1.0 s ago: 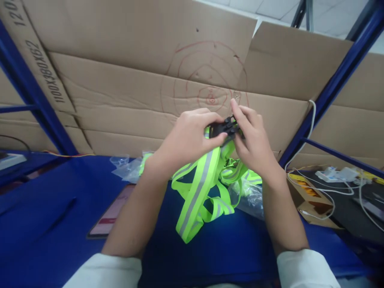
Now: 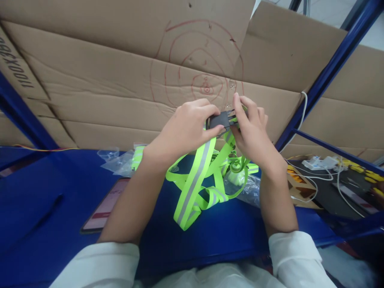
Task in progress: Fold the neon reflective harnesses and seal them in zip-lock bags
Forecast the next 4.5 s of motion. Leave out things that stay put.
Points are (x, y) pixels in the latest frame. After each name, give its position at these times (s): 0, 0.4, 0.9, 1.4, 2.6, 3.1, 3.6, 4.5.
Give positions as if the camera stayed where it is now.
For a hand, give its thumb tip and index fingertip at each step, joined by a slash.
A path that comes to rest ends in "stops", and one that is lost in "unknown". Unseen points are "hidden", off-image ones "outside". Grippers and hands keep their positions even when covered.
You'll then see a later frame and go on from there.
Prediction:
neon green reflective harness: (205, 168) (206, 169) (209, 164) (221, 156) (200, 128) (199, 130) (198, 131) (203, 149)
left hand: (222, 127)/(220, 119) (223, 130)/(221, 122) (223, 129)/(224, 115) (238, 117)/(221, 87) unknown
right hand: (232, 125)/(230, 94) (223, 141)/(223, 101) (233, 141)/(226, 111) (242, 127)/(237, 118) (210, 86)/(198, 100) unknown

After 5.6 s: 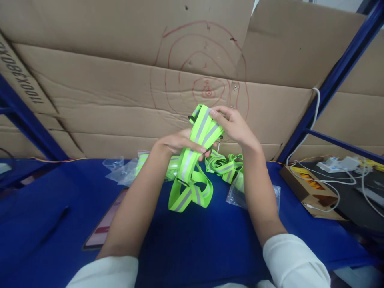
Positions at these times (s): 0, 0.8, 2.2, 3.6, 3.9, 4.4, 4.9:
neon green reflective harness: (197, 152) (194, 151) (209, 130) (200, 137) (206, 138) (213, 131) (209, 136)
left hand: (209, 153)/(215, 145) (213, 147)/(209, 147) (221, 145)/(219, 128) (211, 147)/(210, 140) (215, 153)/(217, 143) (223, 140)/(207, 86) (218, 136)/(205, 113)
right hand: (208, 110)/(205, 117) (200, 119)/(197, 121) (212, 102)/(203, 119) (200, 114)/(208, 121) (213, 102)/(210, 113) (218, 100)/(207, 112) (216, 113)/(209, 115)

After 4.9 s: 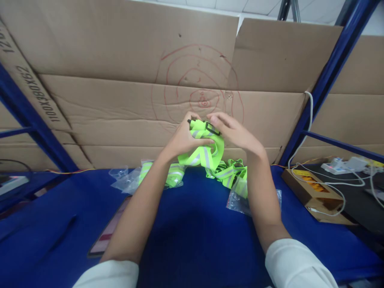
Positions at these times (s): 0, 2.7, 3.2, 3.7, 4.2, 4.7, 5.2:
neon green reflective harness: (204, 142) (227, 102) (237, 127) (250, 157) (229, 195) (213, 237) (218, 213)
clear zip-lock bag: (241, 200) (241, 200) (241, 200) (248, 197) (202, 190) (200, 193) (188, 191)
left hand: (213, 142)/(200, 122) (140, 180)/(135, 183) (179, 192)/(178, 189) (231, 193)/(228, 194) (186, 215)/(193, 222) (203, 218)/(196, 219) (202, 223)/(203, 218)
right hand: (207, 121)/(202, 123) (222, 103)/(232, 80) unknown

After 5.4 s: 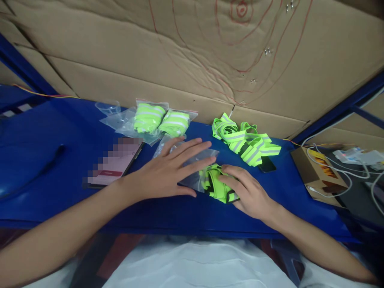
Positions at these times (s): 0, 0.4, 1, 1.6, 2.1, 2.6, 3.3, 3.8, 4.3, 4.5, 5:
neon green reflective harness: (220, 183) (217, 188) (216, 186) (218, 191) (216, 190) (212, 196) (212, 188) (213, 204) (215, 194) (216, 194) (214, 190)
clear zip-lock bag: (187, 162) (177, 168) (171, 174) (175, 176) (175, 176) (175, 178) (172, 175) (175, 184) (190, 216) (192, 209) (195, 201)
left hand: (195, 192)/(215, 162) (203, 213)/(220, 168) (206, 214)/(214, 169) (215, 212)/(223, 175) (214, 200)/(224, 164) (216, 219)/(218, 178) (216, 203)/(211, 183) (208, 218)/(213, 191) (220, 209)/(219, 187) (226, 221)/(224, 192) (227, 209)/(230, 179)
right hand: (236, 190)/(219, 181) (227, 192)/(209, 187) (222, 193)/(212, 188) (218, 199)/(217, 187) (217, 201)/(206, 189) (224, 201)/(212, 190) (216, 216)/(208, 186) (219, 206)/(206, 200) (226, 205)/(218, 181) (228, 197)/(220, 181) (224, 193)/(229, 184)

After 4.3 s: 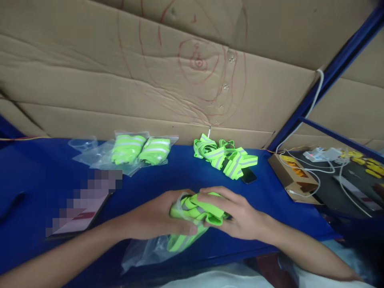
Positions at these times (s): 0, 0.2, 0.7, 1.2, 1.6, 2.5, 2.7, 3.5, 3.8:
neon green reflective harness: (196, 214) (196, 215) (194, 211) (182, 235) (181, 229) (185, 224) (184, 237) (182, 219) (180, 232)
clear zip-lock bag: (161, 243) (166, 240) (169, 232) (165, 246) (167, 241) (175, 237) (175, 243) (176, 226) (173, 238)
left hand: (200, 229)/(200, 207) (206, 241)/(206, 211) (207, 229)/(211, 196) (209, 228)/(210, 192) (197, 215)/(208, 188) (203, 210)/(205, 186) (206, 217)/(207, 189) (198, 192)/(198, 179) (202, 208)/(204, 192)
right hand: (209, 224)/(195, 200) (210, 215)/(198, 200) (204, 211)/(207, 201) (200, 227)/(202, 232) (212, 240)/(194, 199) (210, 205)/(198, 187) (209, 216)/(193, 215) (214, 200)/(205, 194) (206, 215)/(202, 215)

